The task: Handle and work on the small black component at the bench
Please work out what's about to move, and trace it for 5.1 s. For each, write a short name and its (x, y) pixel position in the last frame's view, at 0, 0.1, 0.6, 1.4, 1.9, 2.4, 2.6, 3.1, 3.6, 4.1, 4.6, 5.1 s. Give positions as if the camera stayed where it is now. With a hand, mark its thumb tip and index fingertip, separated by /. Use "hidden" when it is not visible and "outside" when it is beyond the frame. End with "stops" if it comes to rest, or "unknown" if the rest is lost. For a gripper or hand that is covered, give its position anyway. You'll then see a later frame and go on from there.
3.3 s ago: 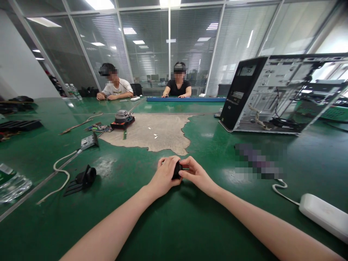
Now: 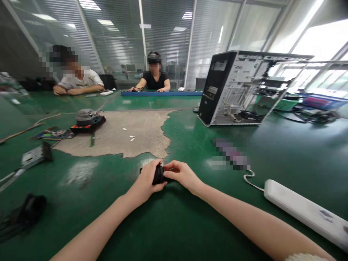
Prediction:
small black plastic component: (157, 174) (158, 175) (156, 175) (156, 175) (157, 176) (157, 176) (158, 178) (159, 181) (159, 185) (153, 178) (154, 172) (154, 173)
left hand: (163, 181)/(163, 161) (164, 184)/(164, 164) (165, 184)/(163, 164) (166, 184)/(163, 163) (166, 185)/(164, 164) (165, 184)/(164, 164) (164, 185)/(165, 165) (164, 188)/(165, 166) (167, 193)/(167, 173) (162, 187)/(161, 168) (160, 181)/(160, 163) (160, 181)/(159, 163)
right hand: (163, 174)/(164, 170) (163, 175)/(164, 171) (168, 168)/(165, 165) (158, 175)/(163, 171) (159, 176)/(163, 171) (161, 174)/(160, 169) (162, 177)/(160, 171) (163, 181)/(160, 173) (164, 184)/(164, 178) (158, 176)/(159, 171) (158, 171)/(158, 167) (157, 172)/(158, 168)

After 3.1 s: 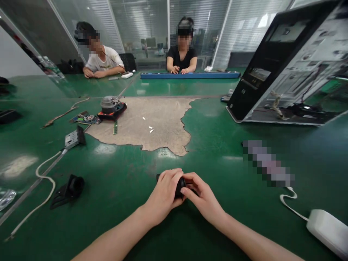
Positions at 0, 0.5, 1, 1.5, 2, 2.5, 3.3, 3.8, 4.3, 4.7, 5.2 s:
small black plastic component: (178, 187) (178, 192) (172, 183) (173, 176) stops
left hand: (183, 193)/(186, 173) (186, 201)/(187, 182) (181, 192)/(182, 174) (179, 185)/(180, 167) stops
right hand: (183, 189)/(180, 179) (184, 194)/(184, 186) (178, 183)/(178, 176) (178, 177)/(178, 172) (177, 179)/(178, 173) (177, 180)/(178, 175) (177, 179)/(177, 171) (177, 180)/(177, 171) (176, 180)/(177, 172) (177, 183)/(179, 174) (177, 186)/(180, 174)

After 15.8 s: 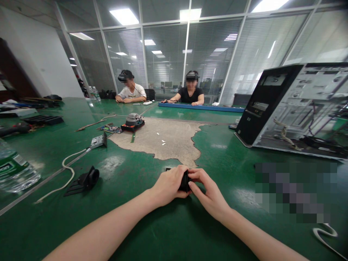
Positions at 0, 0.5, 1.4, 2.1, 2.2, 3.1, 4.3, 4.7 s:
right hand: (191, 184)/(188, 179) (191, 184)/(188, 178) (191, 184)/(187, 175) (192, 184)/(189, 181) (192, 183)/(189, 179) (195, 180)/(196, 172) (190, 187)/(188, 180) (191, 185)/(190, 182)

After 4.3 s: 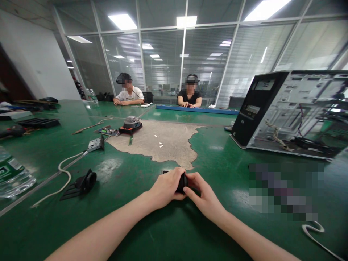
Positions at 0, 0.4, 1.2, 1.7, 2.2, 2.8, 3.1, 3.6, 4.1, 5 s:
small black plastic component: (180, 183) (180, 185) (180, 185) (180, 185) (181, 187) (179, 194) stops
left hand: (185, 195)/(186, 175) (188, 198)/(186, 176) (188, 198)/(185, 175) (187, 199)/(185, 176) (188, 201)/(186, 178) (184, 206)/(185, 183) (184, 205)/(184, 182) stops
right hand: (185, 187)/(184, 181) (186, 186)/(186, 183) (188, 184)/(185, 181) (188, 184)/(186, 182) (187, 186)/(187, 184) (186, 194)/(183, 189) stops

